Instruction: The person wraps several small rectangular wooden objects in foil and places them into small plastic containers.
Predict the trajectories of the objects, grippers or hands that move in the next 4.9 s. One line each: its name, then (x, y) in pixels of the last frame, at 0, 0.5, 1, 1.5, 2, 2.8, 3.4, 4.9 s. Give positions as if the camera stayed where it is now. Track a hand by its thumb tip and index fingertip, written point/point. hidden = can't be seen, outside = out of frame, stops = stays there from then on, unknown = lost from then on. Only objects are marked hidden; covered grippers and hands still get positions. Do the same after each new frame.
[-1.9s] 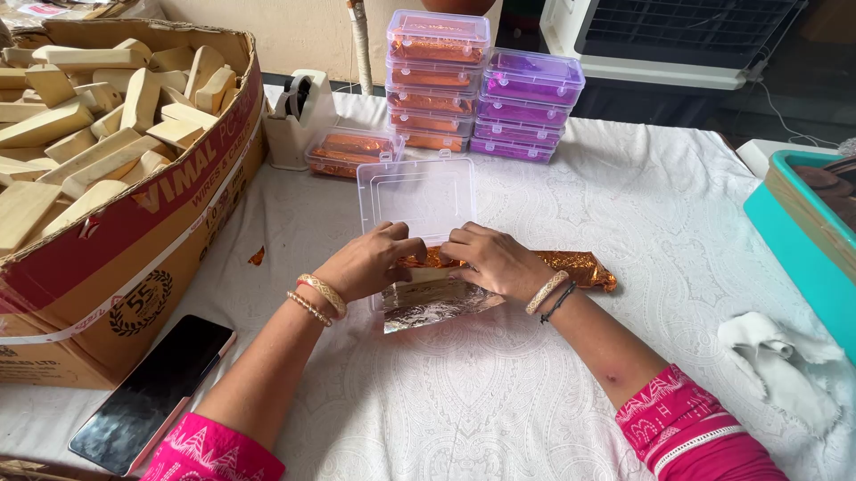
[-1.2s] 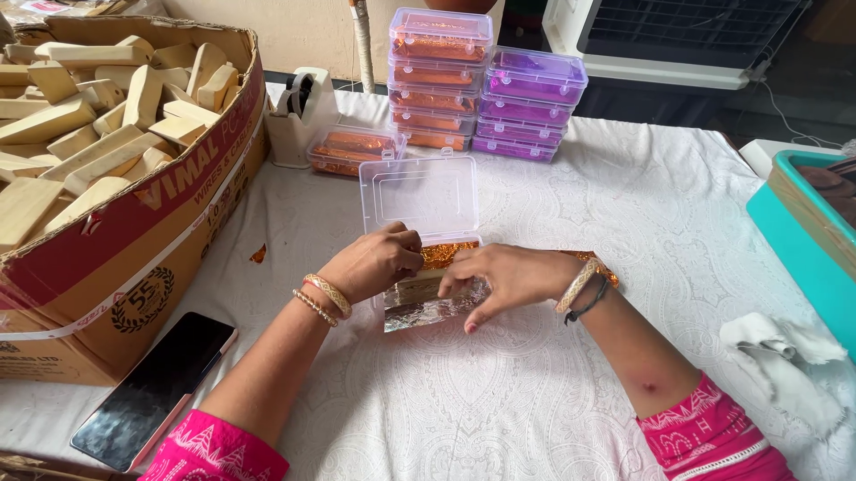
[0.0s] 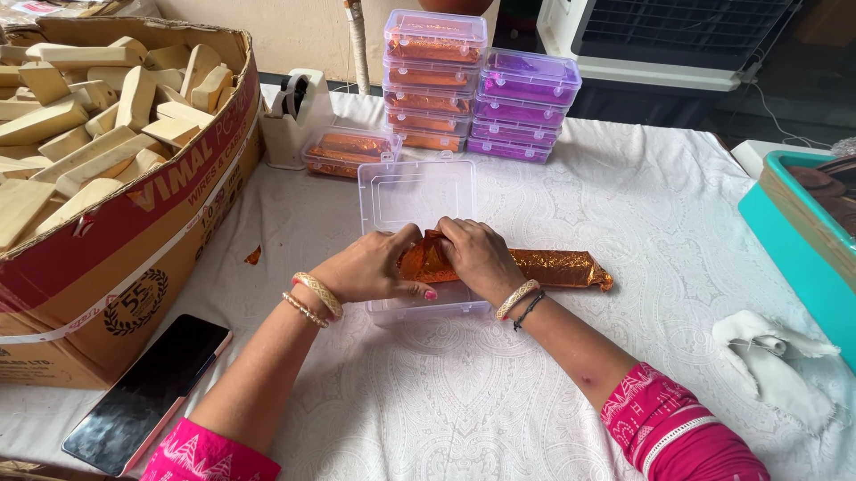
left hand: (431, 297)/(417, 251) (403, 253)/(396, 245) (404, 251)/(408, 231) (409, 257)/(411, 254) (420, 291)/(411, 262) (421, 296)/(425, 262) (423, 299)/(413, 268) (417, 285)/(410, 255)
right hand: (440, 243)/(443, 238) (435, 248)/(441, 242) (442, 244)/(448, 226) (455, 252)/(441, 250) (466, 249)/(453, 251) (464, 252)/(470, 252) (462, 259)/(481, 260) (461, 281)/(462, 254)

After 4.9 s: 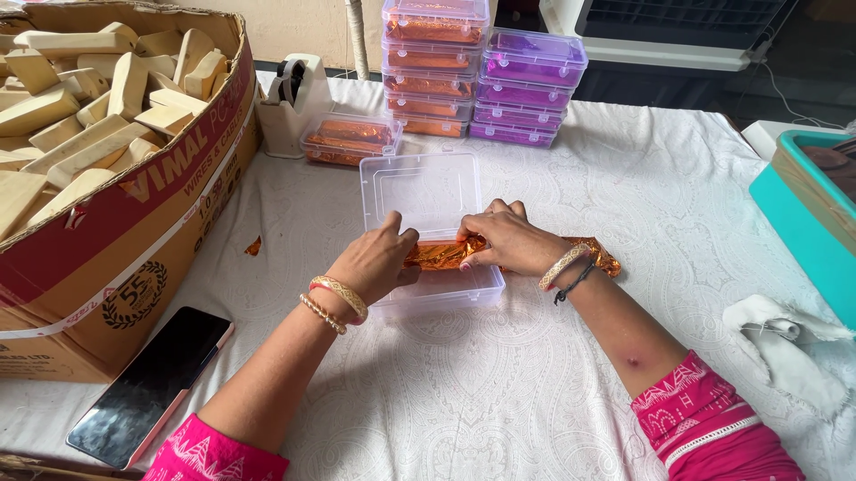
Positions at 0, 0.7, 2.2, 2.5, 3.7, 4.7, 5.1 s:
orange foil-wrapped wooden block bundle: (564, 255) (564, 255) (564, 255) (564, 255) (564, 255) (525, 241) (426, 268)
left hand: (416, 277)/(409, 246) (414, 267)/(401, 249) (413, 277)/(423, 234) (411, 274)/(421, 232) (429, 271)/(419, 227) (413, 207)/(403, 207) (405, 212)/(388, 227)
right hand: (461, 272)/(462, 245) (462, 264)/(462, 245) (465, 273)/(458, 238) (460, 275)/(461, 235) (542, 272)/(528, 231) (506, 261)/(500, 230) (437, 283)/(432, 248)

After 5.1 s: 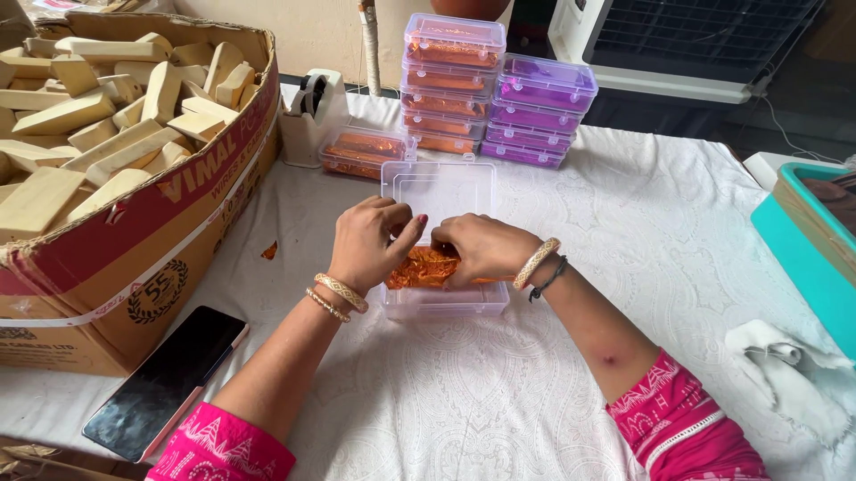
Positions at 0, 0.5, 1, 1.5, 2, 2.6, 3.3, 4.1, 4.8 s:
orange foil-wrapped wooden block bundle: (448, 270) (446, 288) (444, 288) (459, 284) (461, 284) (463, 278) (523, 309) (552, 310) (566, 311)
left hand: (424, 219)/(406, 233) (431, 268)/(419, 265) (420, 283)/(425, 266) (404, 299)/(412, 273) (446, 301)/(432, 281) (443, 305)/(445, 269) (503, 336)/(506, 297) (511, 342)/(521, 299) (526, 322)/(541, 313)
right hand: (451, 289)/(446, 255) (451, 306)/(444, 274) (448, 305)/(432, 268) (513, 288)/(499, 260) (500, 284)/(490, 264) (482, 294)/(474, 262) (558, 327)/(534, 282) (574, 341)/(577, 317) (562, 356)/(556, 341)

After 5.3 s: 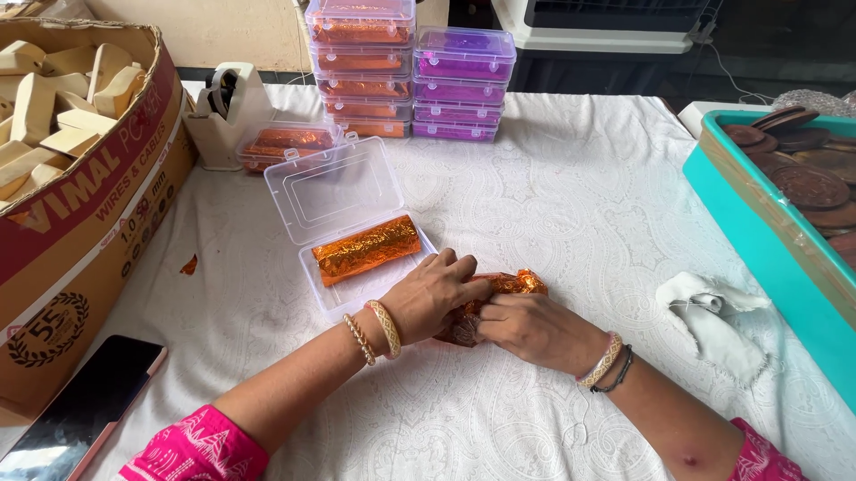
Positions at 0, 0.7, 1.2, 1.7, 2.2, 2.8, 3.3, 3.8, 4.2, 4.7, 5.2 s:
orange foil-wrapped wooden block bundle: (481, 297) (479, 299) (470, 287) (465, 289) (456, 290) (474, 289) (475, 298) (480, 301) (479, 298) (488, 298) (408, 238)
left hand: (460, 313)/(486, 292) (463, 306)/(472, 290) (467, 311)/(479, 286) (444, 294)/(443, 291) (443, 282)/(453, 271) (441, 293)/(469, 290) (441, 317)/(462, 278) (441, 317)/(461, 284) (436, 322)/(460, 287) (446, 324)/(467, 309) (368, 277)/(396, 249)
right hand: (491, 342)/(491, 338) (491, 328)/(488, 321) (497, 298)/(488, 294) (486, 290)/(482, 281) (485, 279)/(476, 270) (492, 290)/(486, 267) (501, 320)/(492, 281) (512, 322)/(495, 282) (514, 316)/(504, 283) (528, 315)/(509, 287) (435, 226)/(424, 223)

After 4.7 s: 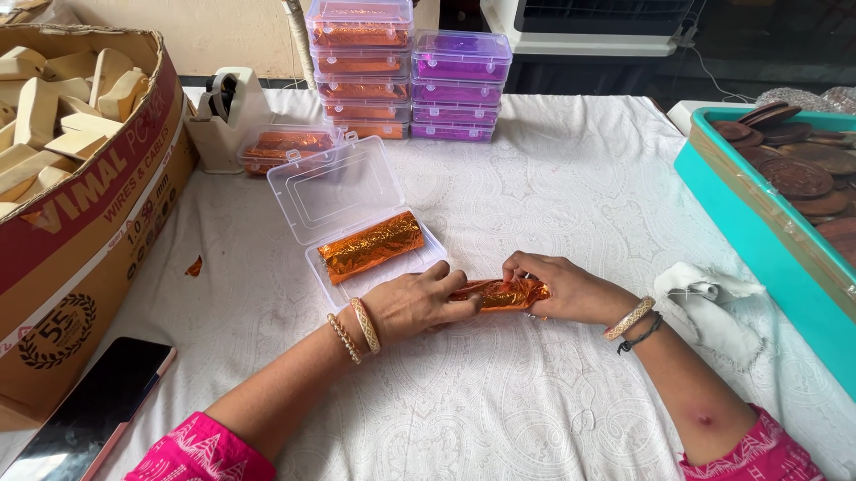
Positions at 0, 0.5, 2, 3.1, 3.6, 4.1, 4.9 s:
orange foil-wrapped wooden block bundle: (490, 295) (410, 238) (383, 260) (379, 263) stops
left hand: (449, 321)/(470, 306) (371, 277)/(399, 248) (368, 289)/(387, 252) (349, 287)/(347, 287) (363, 273)/(354, 261) (359, 281)/(368, 259) (362, 307)/(345, 305)
right hand: (528, 311)/(509, 284) (437, 226)/(425, 223) (423, 259)/(419, 233) (384, 281)/(390, 252) (399, 248)/(402, 242) (423, 245)/(412, 231) (428, 248)/(414, 229)

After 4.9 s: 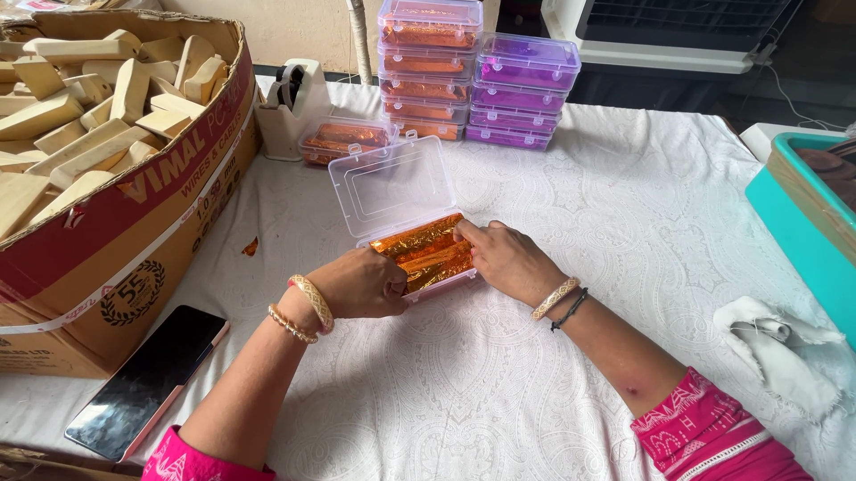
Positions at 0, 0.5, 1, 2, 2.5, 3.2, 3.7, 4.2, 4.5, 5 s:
clear plastic box with hinged lid: (416, 251) (416, 251) (416, 251) (428, 259) (431, 259) (426, 257) (425, 256) (432, 261) (438, 252) (446, 236)
orange foil-wrapped wooden block bundle: (417, 237) (417, 237) (417, 237) (417, 237) (430, 244) (426, 244) (426, 242) (434, 245) (439, 235) (455, 220)
orange foil-wrapped wooden block bundle: (427, 269) (430, 272) (427, 272) (435, 271) (437, 272) (430, 268) (429, 267) (433, 268) (439, 260) (445, 246)
left hand: (405, 306)/(387, 303) (386, 252)/(378, 264) (392, 262)/(391, 242) (419, 280)/(400, 271) (401, 340)/(426, 249) (391, 321)/(408, 224) (393, 317)/(402, 221) (394, 312)/(404, 224) (398, 299)/(402, 217) (432, 270)/(462, 238)
right hand: (474, 254)/(462, 233) (472, 246)/(470, 236) (469, 253)/(462, 240) (497, 217)/(487, 227) (474, 258)/(470, 222) (466, 288)/(470, 257) (469, 285)/(466, 263) (470, 240)/(477, 227) (478, 237)/(483, 211) (489, 230)/(498, 208)

